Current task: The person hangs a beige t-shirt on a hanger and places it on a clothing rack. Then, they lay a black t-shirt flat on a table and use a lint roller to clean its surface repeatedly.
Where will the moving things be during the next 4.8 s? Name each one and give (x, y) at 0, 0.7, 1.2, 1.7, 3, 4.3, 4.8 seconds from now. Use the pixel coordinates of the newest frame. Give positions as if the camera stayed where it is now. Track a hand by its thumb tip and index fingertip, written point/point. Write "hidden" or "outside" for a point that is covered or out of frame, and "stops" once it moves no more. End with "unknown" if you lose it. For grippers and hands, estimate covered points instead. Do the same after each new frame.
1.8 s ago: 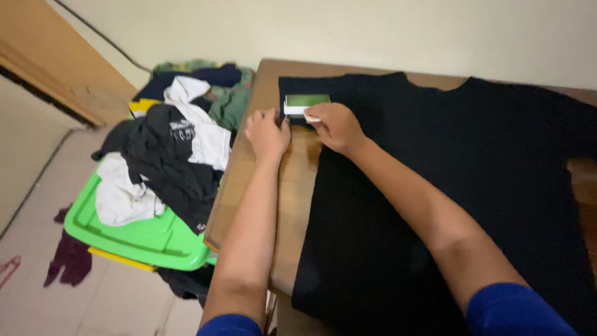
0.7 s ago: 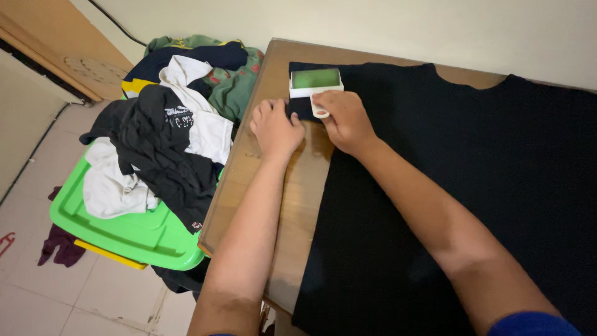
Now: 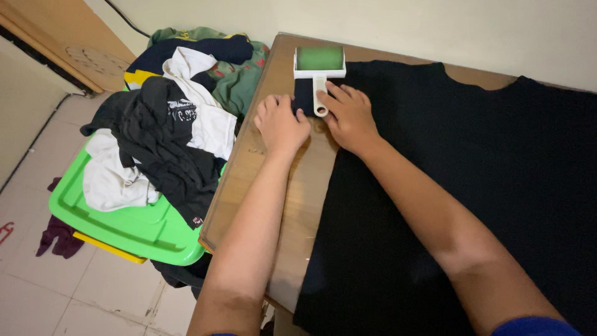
green and white lint roller: (319, 68) (320, 78) (320, 83) (319, 92) (318, 90) (317, 71) (317, 71)
right hand: (324, 116)/(318, 95) (324, 116)/(321, 100) (324, 116)/(322, 105) (323, 119)/(323, 111) (323, 117)/(321, 108) (322, 117)/(318, 94) (321, 120)/(317, 96)

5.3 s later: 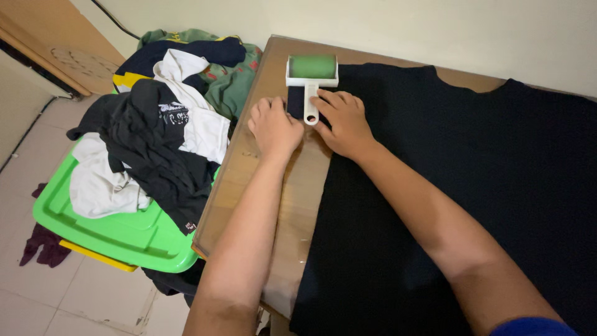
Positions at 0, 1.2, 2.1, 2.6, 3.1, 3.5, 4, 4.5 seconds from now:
green and white lint roller: (312, 76) (312, 84) (312, 79) (312, 79) (314, 93) stops
right hand: (315, 124)/(313, 100) (319, 119)/(316, 104) (320, 118)/(314, 101) (320, 121)/(314, 104) (323, 120)/(317, 111) stops

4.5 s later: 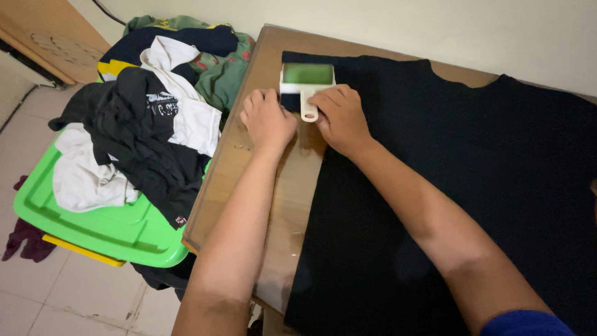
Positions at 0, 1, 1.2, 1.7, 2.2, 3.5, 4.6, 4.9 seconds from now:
green and white lint roller: (308, 82) (309, 70) (317, 83) (321, 76) (322, 73) (321, 96) stops
left hand: (282, 111)/(276, 98) (290, 106)/(283, 99) (289, 108)/(283, 100) (288, 109)/(284, 101) (290, 112)/(288, 101) (295, 114)/(289, 102) (287, 112)/(287, 101) (287, 112)/(287, 100)
right hand: (316, 114)/(311, 102) (324, 107)/(315, 91) (334, 108)/(324, 99) (323, 111)/(317, 99) (325, 105)/(321, 91) (325, 112)/(325, 105) stops

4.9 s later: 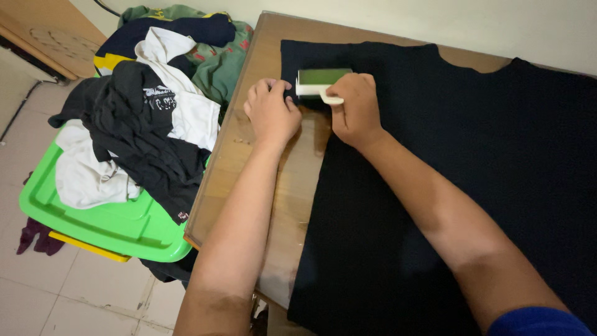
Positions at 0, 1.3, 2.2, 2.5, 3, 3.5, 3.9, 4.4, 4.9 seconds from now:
green and white lint roller: (323, 83) (321, 74) (317, 87) (310, 84) (309, 81) (307, 87) (306, 88) (305, 75) (304, 61)
left hand: (288, 101)/(288, 89) (287, 100)/(287, 87) (281, 102)/(278, 83) (280, 103)/(270, 82) (282, 103)/(267, 79) (282, 104)/(264, 76) (283, 102)/(258, 72) (285, 99)/(262, 74) (286, 94)/(278, 88)
right hand: (330, 97)/(328, 92) (328, 95)/(325, 89) (328, 99)/(325, 96) (320, 106)/(314, 100) (316, 109)/(309, 96) (316, 116)/(308, 105) (314, 117)/(306, 106) (308, 113)/(304, 97) (309, 104)/(305, 84)

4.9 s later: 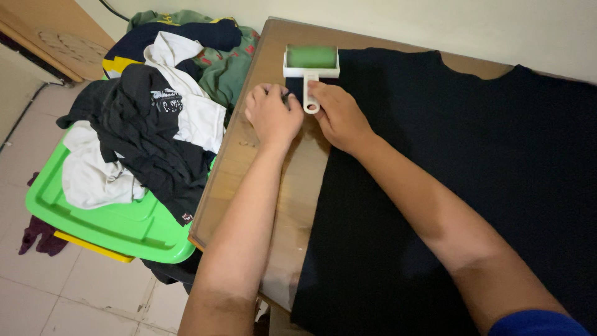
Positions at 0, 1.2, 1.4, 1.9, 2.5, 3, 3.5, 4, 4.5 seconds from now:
green and white lint roller: (311, 67) (314, 70) (315, 64) (322, 66) (353, 71) (365, 73) (371, 72) (370, 72) (365, 72)
left hand: (292, 99)/(285, 93) (292, 102)/(284, 98) (291, 103)/(284, 97) (293, 100)/(288, 88) (293, 100)/(287, 87) (292, 101)/(285, 88) (291, 101)/(285, 88) (290, 102)/(284, 87) (335, 124)/(333, 100)
right hand: (314, 109)/(311, 89) (326, 103)/(320, 90) (333, 92)/(327, 83) (350, 77)/(357, 70) (396, 79)/(381, 71) (408, 84)/(395, 75) (415, 89)/(402, 79) (413, 91)/(401, 81) (406, 89)/(396, 81)

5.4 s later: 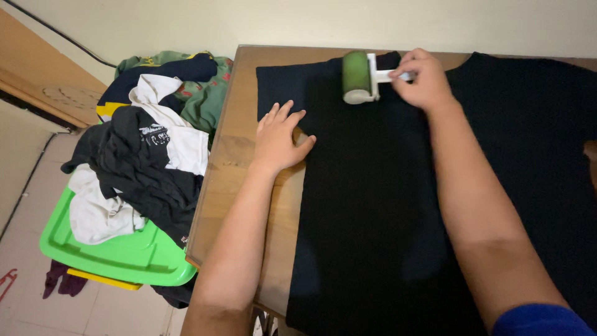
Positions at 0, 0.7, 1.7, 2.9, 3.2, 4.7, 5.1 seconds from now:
green and white lint roller: (363, 77) (353, 75) (395, 73) (387, 73) (378, 74) (365, 73) (359, 73)
right hand: (393, 80)/(394, 77) (383, 79)/(390, 78) (417, 71)/(429, 72) (408, 69)/(411, 68) (400, 71)/(403, 69) (387, 70)/(388, 70) (383, 74)/(380, 69)

